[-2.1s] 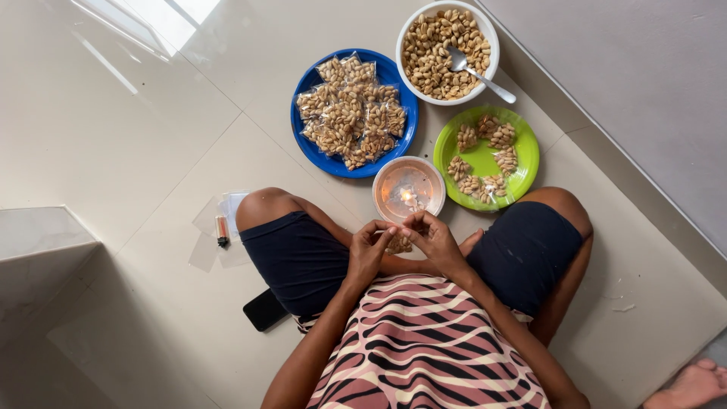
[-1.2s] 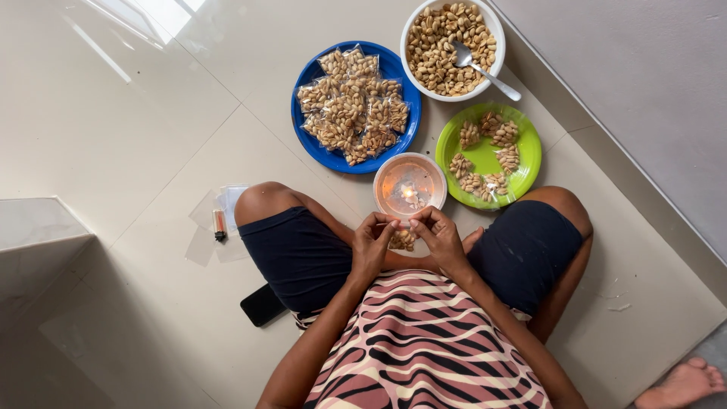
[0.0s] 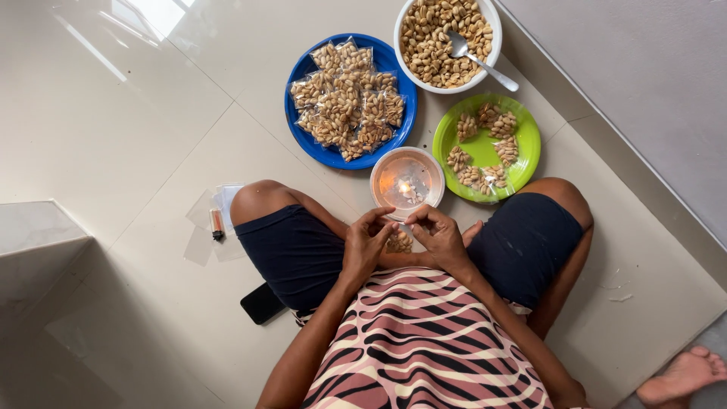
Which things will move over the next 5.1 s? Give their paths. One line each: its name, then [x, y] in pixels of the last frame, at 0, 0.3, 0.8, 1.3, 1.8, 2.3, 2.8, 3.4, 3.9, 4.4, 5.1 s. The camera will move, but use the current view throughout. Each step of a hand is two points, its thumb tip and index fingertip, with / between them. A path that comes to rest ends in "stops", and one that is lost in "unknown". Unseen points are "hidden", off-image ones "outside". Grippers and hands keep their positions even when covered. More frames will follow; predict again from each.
small clear packet of peanuts: [399, 241] [399, 237] [402, 234] [405, 239] [408, 236] [405, 237] [409, 232] [410, 231] [405, 227] [405, 221] [407, 219]
left hand: [395, 226]/[394, 212] [394, 225]/[396, 222] [393, 225]/[395, 223] [398, 223]/[400, 225] [401, 225]/[400, 226] [399, 223]/[397, 228] [399, 222]/[396, 227] [394, 220]/[393, 221] [388, 215]/[387, 215] stops
right hand: [409, 226]/[407, 224] [409, 223]/[404, 216] [406, 224]/[407, 225] [405, 221]/[405, 225] [404, 217]/[408, 228] [399, 220]/[402, 224] [410, 211]/[410, 219] [411, 206]/[412, 213] [409, 206]/[408, 207] [406, 200]/[410, 202] [408, 199]/[411, 200]

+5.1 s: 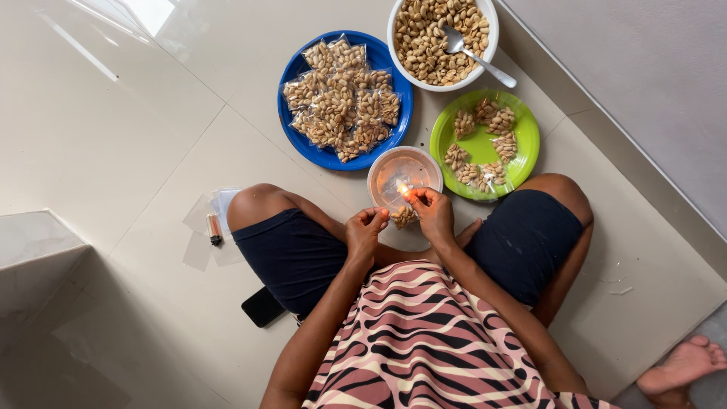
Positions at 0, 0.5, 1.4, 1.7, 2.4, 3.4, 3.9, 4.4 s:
small clear packet of peanuts: [404, 216] [404, 212] [407, 210] [409, 208] [414, 207] [379, 217] [383, 228] [390, 227]
left hand: [387, 211]/[383, 210] [389, 207]/[386, 206] [392, 203]/[387, 200] [393, 200]/[387, 199] [397, 197]/[374, 191] [395, 220]/[373, 203] [373, 221]/[352, 212] [378, 226]/[363, 211]
right hand: [404, 197]/[408, 197] [406, 193]/[410, 193] [414, 191]/[416, 191] [416, 190]/[418, 191] [423, 189]/[425, 189] [397, 223]/[400, 221] [412, 210]/[410, 211] [385, 235]/[385, 222]

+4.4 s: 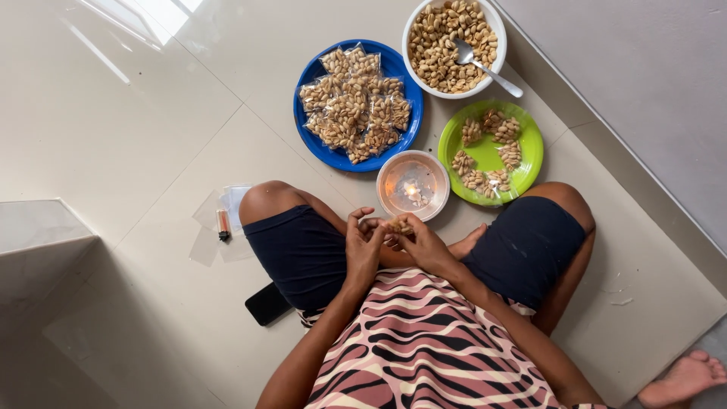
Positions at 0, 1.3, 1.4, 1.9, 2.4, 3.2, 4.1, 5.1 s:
small clear packet of peanuts: [396, 227] [399, 227] [401, 222] [405, 232] [397, 222] [368, 185] [400, 76] [400, 76]
small clear packet of peanuts: [510, 155] [510, 155] [510, 155] [510, 155] [510, 155] [510, 155] [510, 155] [531, 154]
left hand: [385, 226]/[370, 211] [401, 230]/[391, 216] [403, 233]/[396, 226] [411, 247]/[401, 237] [397, 228]/[395, 235] [369, 196]/[364, 187] [364, 139]/[368, 139] [401, 227]/[405, 228]
right hand: [391, 235]/[391, 223] [405, 229]/[407, 225] [406, 225]/[409, 224] [404, 227]/[405, 229] [403, 225]/[407, 237] [402, 242]/[403, 249] [402, 243]/[402, 252] [532, 171]/[535, 157]

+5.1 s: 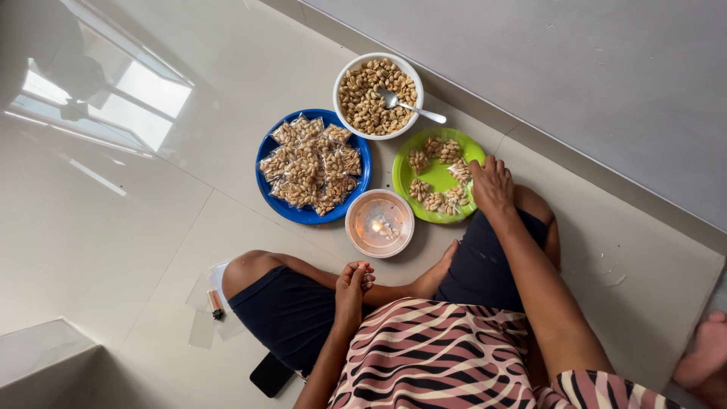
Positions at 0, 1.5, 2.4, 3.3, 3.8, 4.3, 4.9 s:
small clear packet of peanuts: [460, 170] [375, 262] [374, 267] [378, 271] [374, 269] [370, 265] [380, 266]
left hand: [363, 265]/[369, 265] [379, 256]/[380, 257] [373, 252]/[371, 256] [368, 258]/[373, 257] [372, 256]/[368, 248] [371, 253]/[370, 256] [374, 259]/[370, 261]
right hand: [479, 184]/[476, 171] [380, 257]/[380, 255] [381, 254]/[381, 253] [386, 251]/[386, 250] [385, 254]/[383, 254] [378, 253]/[378, 252] [378, 248]/[383, 252]

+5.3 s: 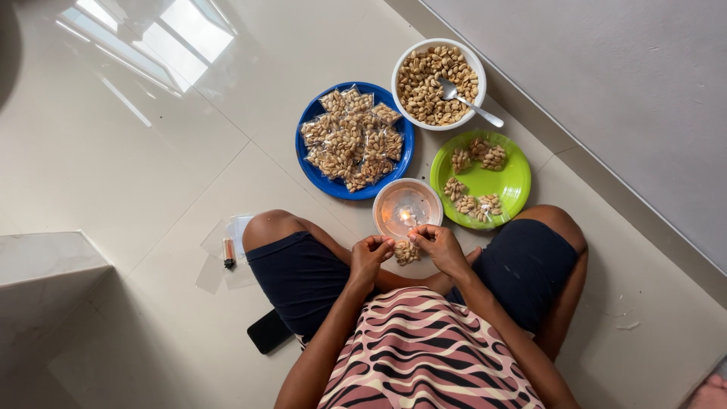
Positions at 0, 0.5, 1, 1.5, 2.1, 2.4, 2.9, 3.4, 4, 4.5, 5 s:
small clear packet of peanuts: [407, 251] [405, 246] [406, 244] [408, 241] [410, 237] [413, 236] [417, 235] [421, 236] [408, 253] [414, 248] [407, 253]
left hand: [393, 240]/[390, 240] [391, 239]/[375, 231] [390, 239]/[370, 231] [392, 235]/[371, 227] [395, 231]/[375, 223] [397, 229]/[376, 222] [401, 227]/[376, 219] [406, 227]/[381, 221] [397, 243]/[376, 226] [406, 242]/[403, 244] [391, 241]/[405, 246]
right hand: [408, 236]/[410, 238] [408, 231]/[409, 231] [409, 230]/[410, 230] [411, 226]/[413, 226] [418, 222]/[419, 221] [421, 221]/[422, 221] [425, 222]/[426, 222] [431, 225]/[431, 226] [410, 240]/[410, 248] [414, 238]/[413, 243] [415, 228]/[405, 240]

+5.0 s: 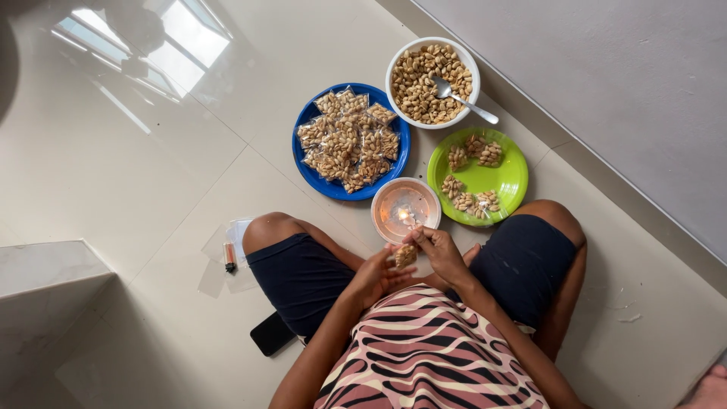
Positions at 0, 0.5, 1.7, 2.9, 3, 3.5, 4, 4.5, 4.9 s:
small clear packet of peanuts: [403, 256] [397, 242] [396, 248] [380, 120] stops
small clear packet of peanuts: [487, 202] [487, 202] [487, 202] [487, 202] [487, 202] [496, 207] [469, 226] [434, 250] [420, 251]
left hand: [388, 244]/[402, 248] [396, 249]/[390, 250] [389, 248]/[392, 248] [353, 206]/[354, 203] [357, 229]/[359, 221] [398, 252]/[399, 240] [428, 252]/[427, 243] [409, 241]/[422, 239] [413, 242]/[414, 238]
right hand: [410, 231]/[401, 243] [400, 249]/[397, 237] [394, 257]/[396, 261] [459, 236]/[455, 241] [479, 220]/[476, 216] [492, 206]/[498, 208] [431, 246]/[437, 246] [429, 241]/[430, 239] [420, 242]/[419, 240]

